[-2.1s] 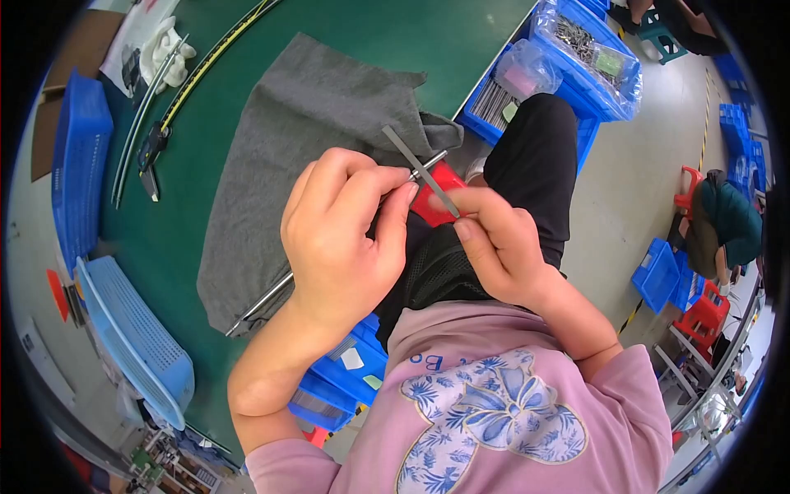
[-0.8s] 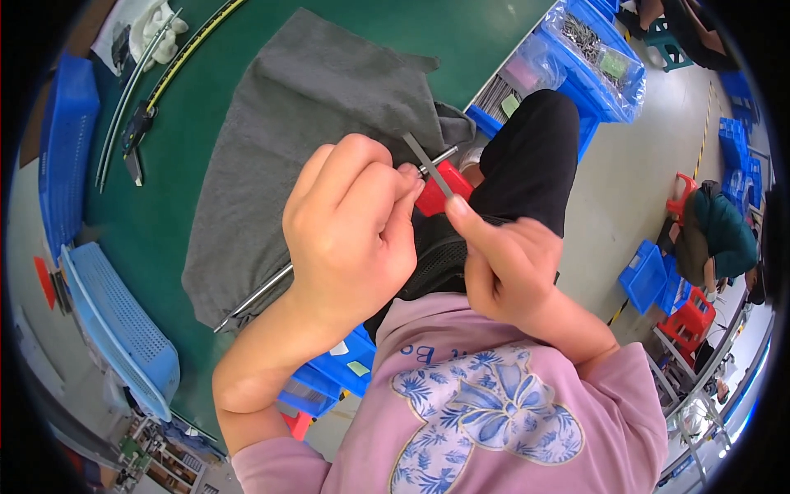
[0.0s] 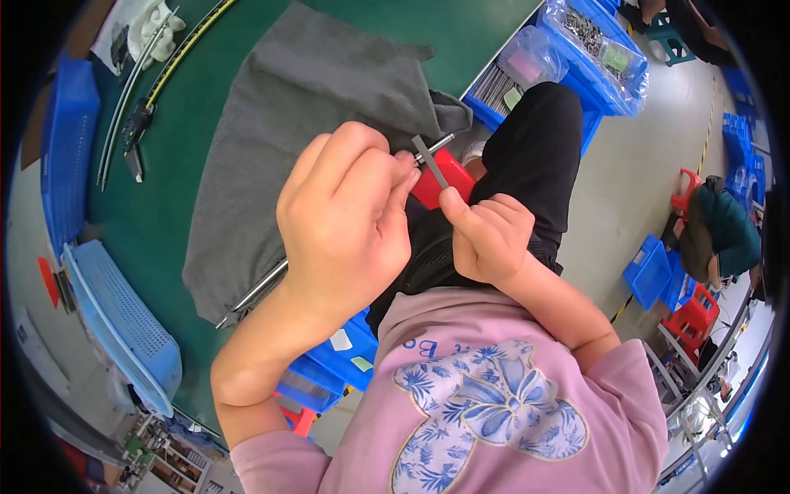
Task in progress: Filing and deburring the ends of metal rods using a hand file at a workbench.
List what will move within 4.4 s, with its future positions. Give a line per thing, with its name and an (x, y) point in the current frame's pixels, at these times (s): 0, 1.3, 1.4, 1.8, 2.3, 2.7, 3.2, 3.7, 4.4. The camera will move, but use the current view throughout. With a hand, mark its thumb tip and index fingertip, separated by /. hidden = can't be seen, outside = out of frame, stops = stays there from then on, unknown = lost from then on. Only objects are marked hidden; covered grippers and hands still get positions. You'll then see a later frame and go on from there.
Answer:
flat metal hand file: (441, 179) (398, 122) (438, 173) (424, 150) (434, 176) (400, 130) (422, 152) (430, 166) (422, 148)
right hand: (457, 204)/(435, 175) (461, 204)/(428, 165) (476, 222)/(445, 187) (470, 221)/(439, 180) (451, 219)/(423, 181) (444, 203)/(414, 165) (466, 204)/(436, 170) (467, 219)/(438, 185) (473, 219)/(441, 178)

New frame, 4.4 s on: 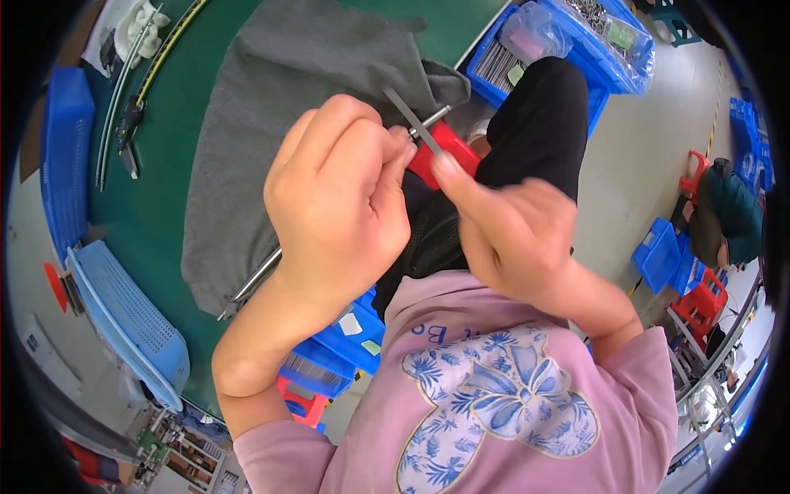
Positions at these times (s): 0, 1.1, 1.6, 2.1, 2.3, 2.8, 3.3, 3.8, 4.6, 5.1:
long steel rod with collar: (332, 205) (331, 207) (333, 207) (331, 206) (328, 206) (329, 204) (324, 211) (325, 205) (317, 218) (118, 361)
flat metal hand file: (420, 128) (421, 141) (434, 152) (396, 108) (476, 170) (446, 34) (385, 109) (449, 42) (508, 1) (372, 148)
left hand: (398, 149)/(387, 152) (392, 151)/(380, 156) (395, 151)/(385, 154) (396, 152)/(381, 157) (392, 153)/(379, 156) (396, 154)/(383, 153) (390, 152)/(382, 149) (391, 151)/(377, 149) (385, 163)/(375, 156) unknown
right hand: (476, 201)/(441, 158) (446, 179)/(415, 150) (453, 189)/(421, 155) (463, 189)/(423, 143) (495, 212)/(478, 174) (419, 111)/(426, 91) (427, 142)/(403, 107) (423, 108)/(415, 99) (453, 45)/(468, 50) (366, 226)/(358, 218)

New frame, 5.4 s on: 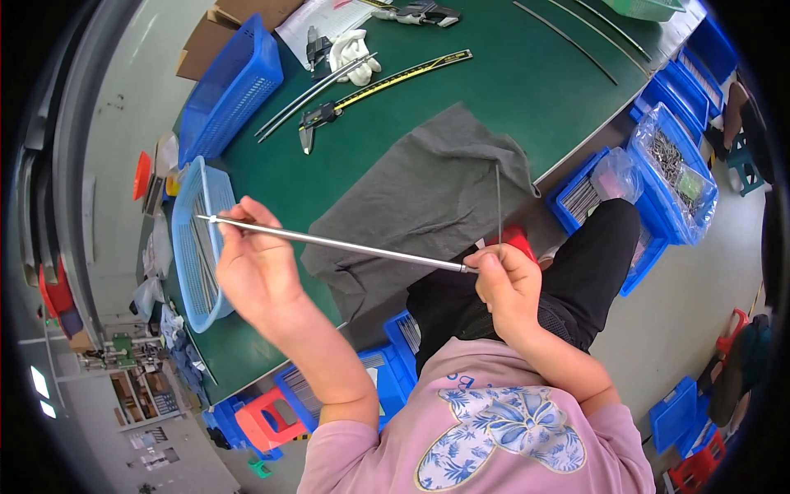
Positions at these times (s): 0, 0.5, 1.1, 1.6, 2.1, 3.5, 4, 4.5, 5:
long steel rod with collar: (346, 246) (422, 217) (431, 224) (434, 224) (436, 224) (442, 231) stops
flat metal hand file: (499, 205) (550, 168) (548, 158) (531, 223) (515, 217) (516, 220) (522, 237) (511, 207) (506, 197)
left hand: (215, 222)/(221, 215) (284, 239)/(300, 222) (490, 222)/(495, 211) (491, 219)/(494, 211) (494, 217)/(496, 210) (495, 222)/(492, 220) stops
right hand: (481, 252)/(463, 258) (518, 199)/(512, 220) (528, 197)/(523, 207) (524, 266)/(513, 257) (516, 261)/(510, 249) (527, 264)/(516, 233) (528, 271)/(519, 239) (521, 269)/(512, 227) (525, 261)/(513, 227)

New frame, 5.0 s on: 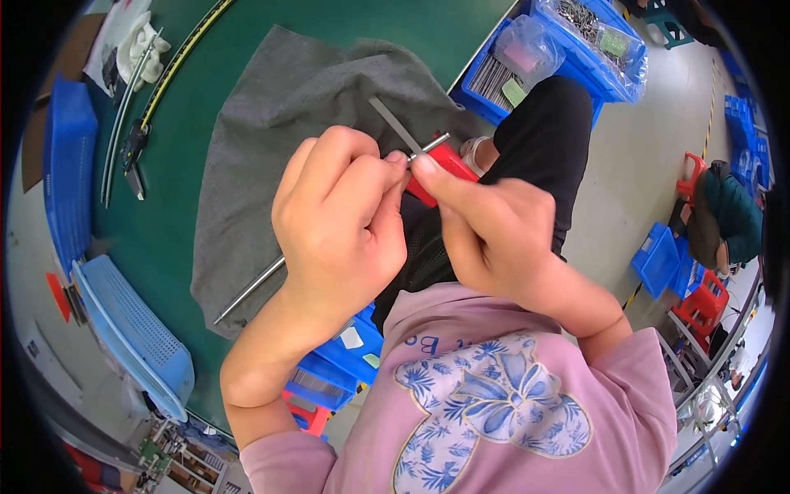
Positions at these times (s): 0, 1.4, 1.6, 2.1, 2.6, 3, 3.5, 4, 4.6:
flat metal hand file: (404, 133) (428, 162) (442, 181) (391, 115) (424, 156) (391, 120) (412, 148) (432, 180) (427, 177)
right hand: (459, 207)/(428, 176) (450, 204)/(427, 177) (456, 206)/(433, 182) (440, 196)/(408, 159) (448, 207)/(422, 178) (434, 194)/(412, 163) (441, 200)/(423, 173) (442, 206)/(424, 179) (440, 211)/(421, 182)

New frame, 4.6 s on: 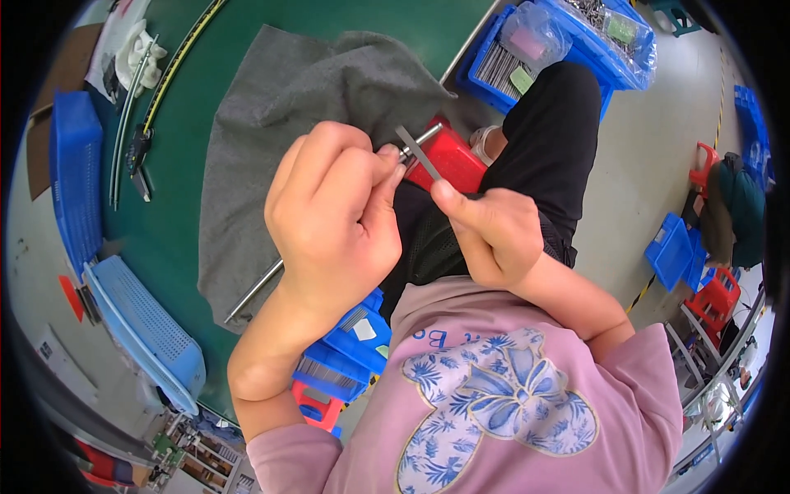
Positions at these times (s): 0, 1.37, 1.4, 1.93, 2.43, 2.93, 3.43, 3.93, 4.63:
flat metal hand file: (428, 165) (414, 151) (414, 151) (413, 144) (376, 108) (399, 126) (463, 128) (450, 145) (426, 140)
right hand: (443, 200)/(421, 171) (433, 177)/(405, 160) (430, 175)/(400, 156) (449, 199)/(415, 165) (430, 174)/(393, 149) (435, 182)/(400, 152) (486, 191)/(470, 157) (482, 204)/(461, 167) (468, 195)/(442, 162)

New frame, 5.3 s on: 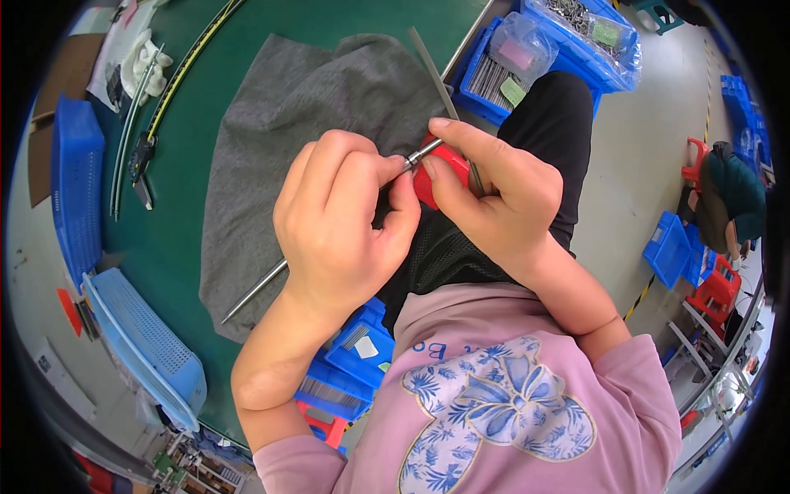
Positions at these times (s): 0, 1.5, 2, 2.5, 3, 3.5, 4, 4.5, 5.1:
long steel rod with collar: (332, 224) (330, 226) (331, 226) (334, 237) (338, 245) (310, 222) (318, 230) (323, 227) (325, 228)
flat metal hand file: (438, 84) (435, 77) (427, 89) (424, 112) (416, 124) (477, 67) (430, 114) (405, 156) (403, 147)
left hand: (395, 177)/(392, 171) (394, 172)/(389, 171) (393, 179)/(388, 177) (394, 200)/(388, 195) (400, 216)/(392, 210) (365, 173)/(360, 168) (383, 179)/(375, 170) (388, 173)/(380, 170) (389, 172)/(381, 170)
right hand: (431, 161)/(435, 129) (445, 142)/(437, 119) (430, 160)/(434, 130) (436, 184)/(430, 151) (455, 192)/(453, 177) (481, 145)/(480, 142) (462, 176)/(464, 142) (447, 198)/(433, 188) (447, 195)/(434, 182)

